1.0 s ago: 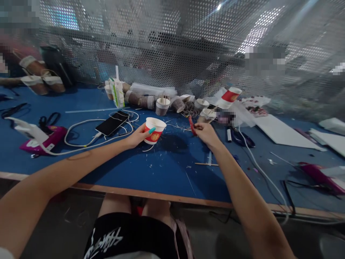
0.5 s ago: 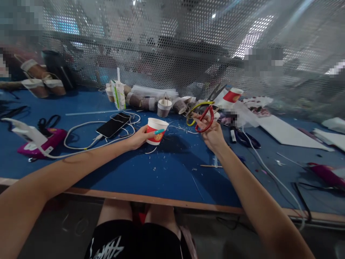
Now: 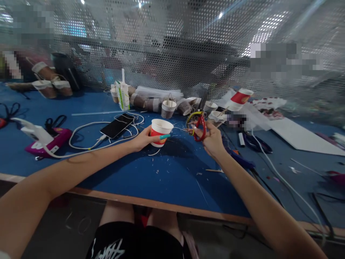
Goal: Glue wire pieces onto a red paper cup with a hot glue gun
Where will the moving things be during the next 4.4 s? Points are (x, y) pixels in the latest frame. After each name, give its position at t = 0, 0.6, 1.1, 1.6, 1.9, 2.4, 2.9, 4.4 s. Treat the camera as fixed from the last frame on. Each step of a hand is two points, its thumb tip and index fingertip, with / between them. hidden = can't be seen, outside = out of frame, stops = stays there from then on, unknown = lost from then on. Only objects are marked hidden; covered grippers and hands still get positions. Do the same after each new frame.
scissors with red and yellow handles: (200, 122) (198, 124) (197, 127) (195, 128) (193, 134) (184, 136) (181, 138) (180, 135)
left hand: (164, 138)/(163, 129) (164, 141)/(152, 114) unknown
right hand: (192, 127)/(194, 123) (196, 129)/(201, 122) (194, 128)/(196, 129) (193, 131)/(196, 131) (188, 136)/(192, 133) (181, 140)/(182, 133) (181, 140)/(184, 138) (181, 136)/(184, 136)

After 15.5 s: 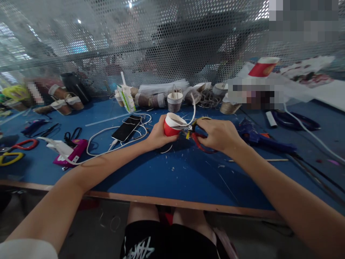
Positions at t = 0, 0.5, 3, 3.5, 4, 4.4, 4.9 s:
left hand: (179, 136)/(172, 119) (178, 135)/(170, 116) (180, 138)/(173, 122) (179, 136)/(172, 117) (177, 133)/(169, 114) stops

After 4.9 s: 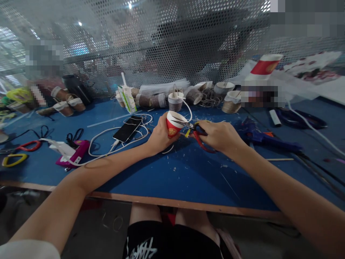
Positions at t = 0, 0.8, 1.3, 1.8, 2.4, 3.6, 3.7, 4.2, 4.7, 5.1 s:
scissors with red and yellow handles: (195, 129) (194, 131) (194, 130) (210, 122) (204, 127) (202, 127) (201, 127) (209, 116) (208, 129) (196, 130)
left hand: (178, 133)/(170, 112) (179, 133)/(172, 112) (180, 134)/(174, 113) (181, 137)/(176, 115) (181, 134)/(173, 119) (178, 134)/(173, 116) (178, 134)/(173, 116) (178, 135)/(174, 113) (178, 131)/(172, 111) (177, 133)/(171, 118)
right hand: (193, 130)/(196, 130) (192, 130)/(196, 128) (192, 131)/(196, 129) (199, 116)/(213, 126) (202, 129)/(201, 125) (188, 129)/(193, 124) (188, 129)/(192, 123) (197, 120)/(203, 117) (195, 128)/(205, 131) (195, 131)/(197, 128)

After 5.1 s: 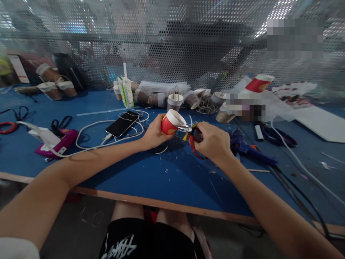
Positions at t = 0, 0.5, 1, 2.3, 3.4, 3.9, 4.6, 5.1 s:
scissors with red and yellow handles: (191, 134) (192, 134) (191, 135) (207, 140) (207, 140) (207, 140) (202, 139) (202, 141)
right hand: (190, 134)/(193, 132) (190, 134)/(192, 131) (191, 135)/(191, 134) (263, 105)/(263, 105) (252, 111)/(256, 108) unknown

